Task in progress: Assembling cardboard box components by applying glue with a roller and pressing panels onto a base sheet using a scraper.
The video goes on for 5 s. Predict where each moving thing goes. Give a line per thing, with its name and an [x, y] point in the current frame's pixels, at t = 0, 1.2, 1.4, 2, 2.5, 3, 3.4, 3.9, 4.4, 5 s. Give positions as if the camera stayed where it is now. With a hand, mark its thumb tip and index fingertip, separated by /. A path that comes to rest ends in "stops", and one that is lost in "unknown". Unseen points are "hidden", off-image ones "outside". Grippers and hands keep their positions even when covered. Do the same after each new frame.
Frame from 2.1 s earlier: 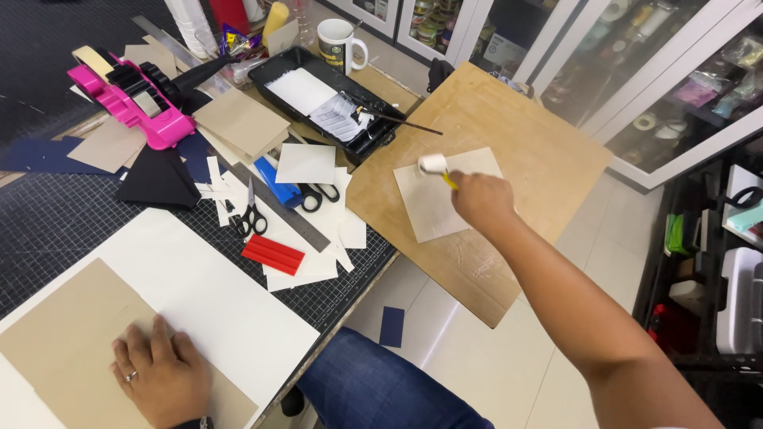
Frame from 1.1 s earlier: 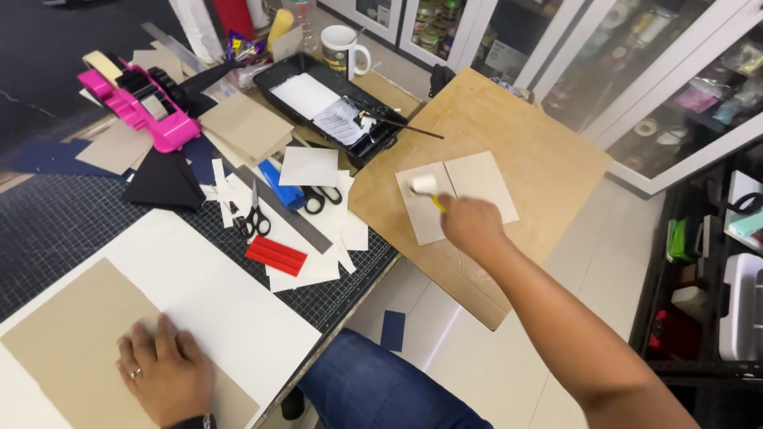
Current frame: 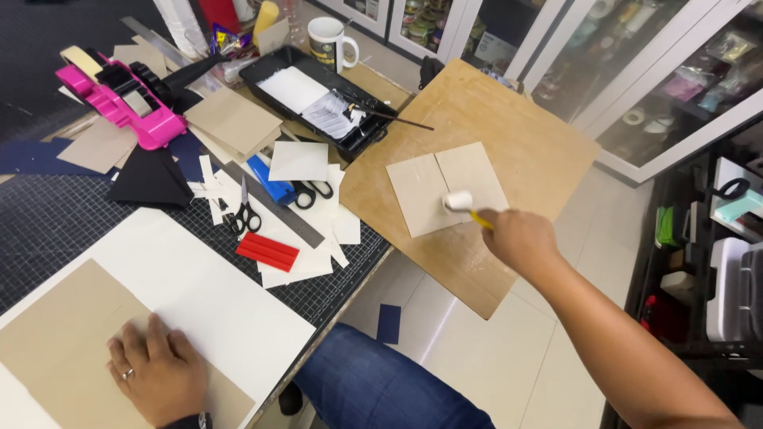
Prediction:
small glue roller with yellow handle: [471, 212] [481, 185] [474, 167] [501, 190] [494, 169] [492, 163] [524, 199] [438, 220] [534, 182] [509, 179]
right hand: [490, 225]/[480, 213] [506, 198]/[495, 190] [501, 186]/[488, 175] [528, 208]/[515, 196] [521, 188]/[509, 175] [515, 181]/[507, 169] [566, 206]/[544, 192] [467, 216]/[457, 210] [550, 177]/[559, 168] [527, 172]/[527, 166]

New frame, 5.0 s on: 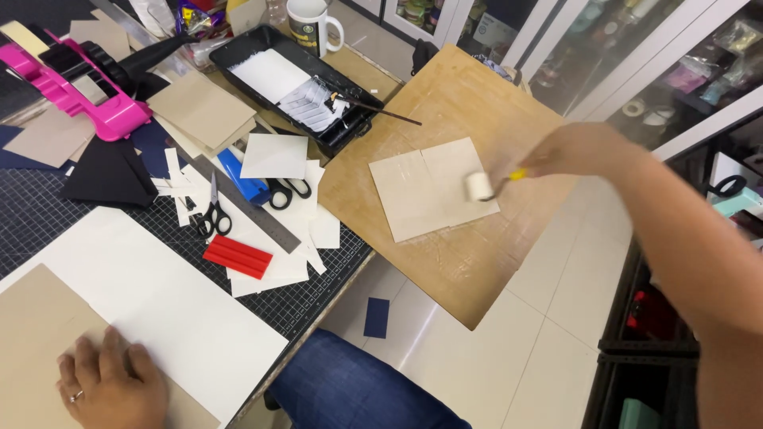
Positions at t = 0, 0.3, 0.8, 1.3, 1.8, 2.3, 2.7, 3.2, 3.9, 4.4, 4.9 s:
small glue roller with yellow handle: [502, 181] [507, 163] [487, 161] [423, 155] [394, 160] [478, 132] [438, 143] [505, 161] [478, 144] [469, 146] [468, 169]
right hand: [521, 175]/[522, 166] [519, 152]/[531, 144] [501, 153]/[504, 143] [444, 143]/[443, 136] [412, 145]/[409, 141] [494, 121]/[497, 114] [461, 132]/[461, 126] [519, 154]/[520, 158] [489, 156]/[492, 149] [478, 159]/[482, 151] [475, 174]/[480, 167]

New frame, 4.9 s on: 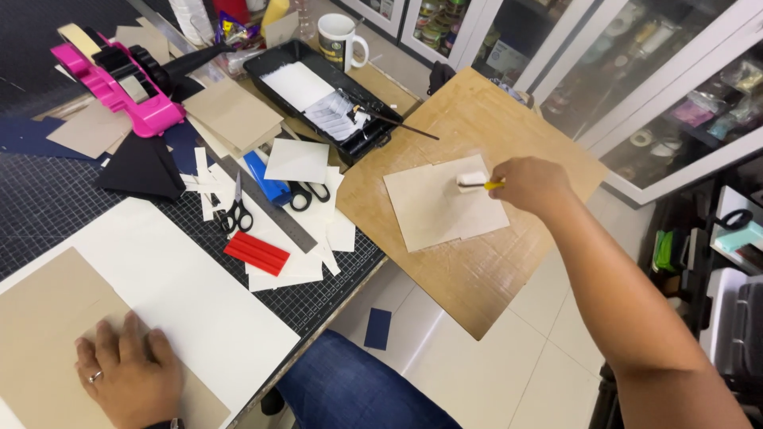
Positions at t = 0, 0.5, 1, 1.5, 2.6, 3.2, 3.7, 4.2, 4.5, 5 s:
small glue roller with yellow handle: [484, 184] [464, 168] [460, 176] [465, 216] [409, 186] [381, 186] [382, 183] [356, 135] [364, 142] [364, 142]
small rectangular cardboard panel: [421, 207] [421, 207] [421, 207] [421, 207] [421, 207] [421, 207] [421, 207] [421, 207] [404, 218] [401, 217]
left hand: [146, 334]/[127, 319] [150, 333]/[127, 318] [149, 333]/[126, 319] [149, 333]/[128, 317] [154, 336]/[128, 319] [153, 334]/[130, 317] [156, 335]/[133, 317] [152, 340]/[138, 316] [215, 302]/[210, 275] [402, 255]/[377, 228]
right hand: [491, 188]/[495, 182] [474, 183]/[477, 174] [470, 189]/[473, 181] [474, 216]/[483, 221] [419, 201]/[423, 195] [395, 199]/[396, 189] [395, 188]/[397, 178] [369, 140]/[369, 129] [436, 178]/[432, 177] [432, 214]/[432, 204]

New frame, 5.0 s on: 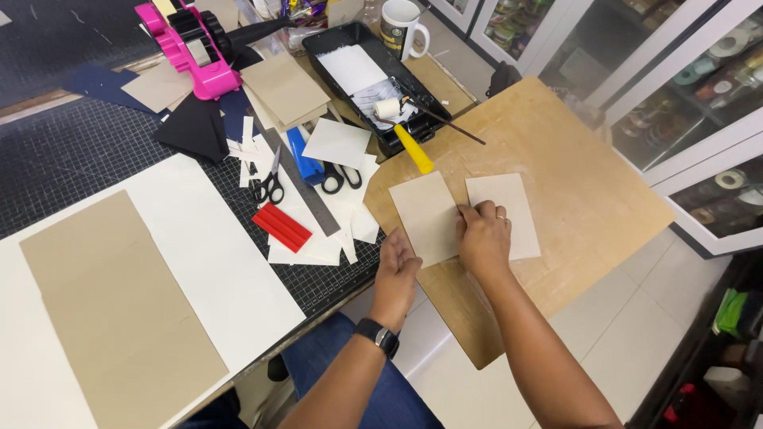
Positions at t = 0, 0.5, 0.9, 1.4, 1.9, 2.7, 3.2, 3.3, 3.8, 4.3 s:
small rectangular cardboard panel: [426, 219] [423, 231] [409, 265] [384, 284] [336, 345] outside outside outside outside outside
left hand: [419, 259]/[399, 227] [412, 259]/[373, 238] [426, 285]/[362, 251] [426, 317]/[341, 264] [333, 380]/[347, 305] outside/[276, 364] outside/[219, 374] outside/[207, 377] outside/[264, 416] outside/[278, 426]
right hand: [460, 222]/[462, 212] [458, 228]/[458, 227] [449, 265]/[445, 263] [434, 289]/[419, 280] [443, 281]/[436, 269] [360, 303]/[361, 279] [341, 310]/[338, 300] [327, 321]/[332, 317] outside outside

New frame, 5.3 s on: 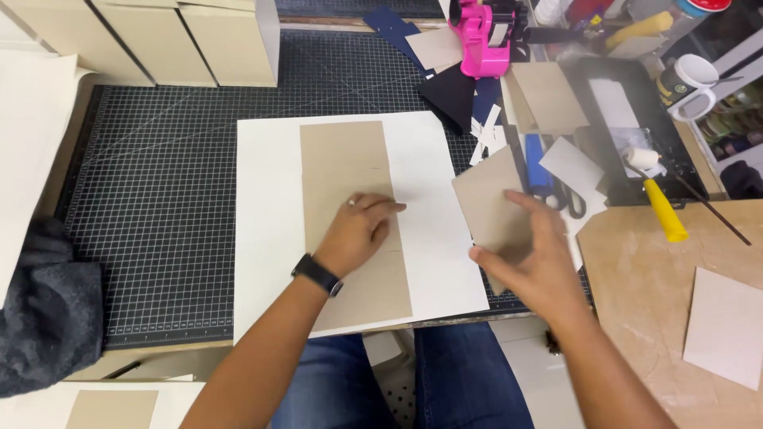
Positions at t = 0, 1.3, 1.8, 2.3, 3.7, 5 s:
small rectangular cardboard panel: [497, 214] [415, 202] [413, 201] [412, 201] [411, 203] [412, 209]
left hand: [386, 226]/[402, 211] [376, 206]/[380, 189] [377, 206]/[382, 188] [379, 208]/[382, 190] [375, 205]/[381, 189] [387, 207]/[380, 181]
right hand: [475, 259]/[508, 199] [386, 217]/[428, 184] [384, 216]/[428, 185] [384, 220]/[427, 185] [390, 222]/[425, 188] [389, 223]/[424, 190]

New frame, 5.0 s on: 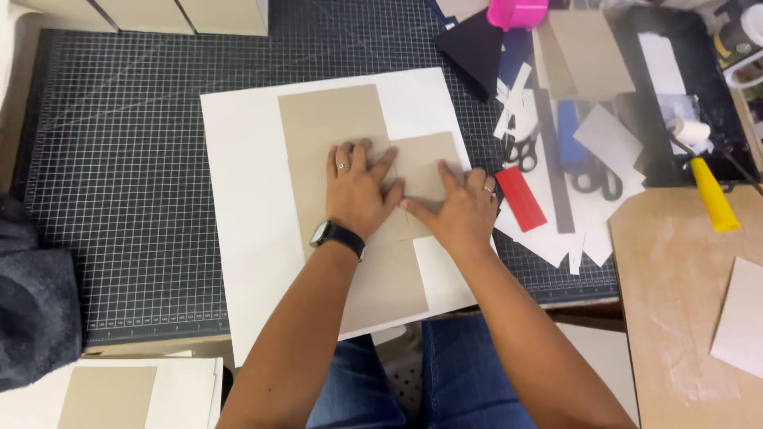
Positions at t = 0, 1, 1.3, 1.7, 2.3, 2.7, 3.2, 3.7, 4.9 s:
left hand: [400, 180]/[393, 149] [404, 181]/[390, 140] [413, 214]/[389, 140] [419, 225]/[390, 142] [414, 227]/[391, 140] [415, 225]/[395, 143] [414, 223]/[396, 142] [413, 227]/[402, 145] [411, 236]/[392, 140]
right hand: [403, 200]/[443, 161] [418, 203]/[446, 166] [424, 220]/[453, 172] [428, 226]/[455, 172] [437, 196]/[457, 155] [417, 210]/[444, 156] [412, 216]/[443, 157] [440, 221]/[454, 156] [467, 232]/[442, 148]

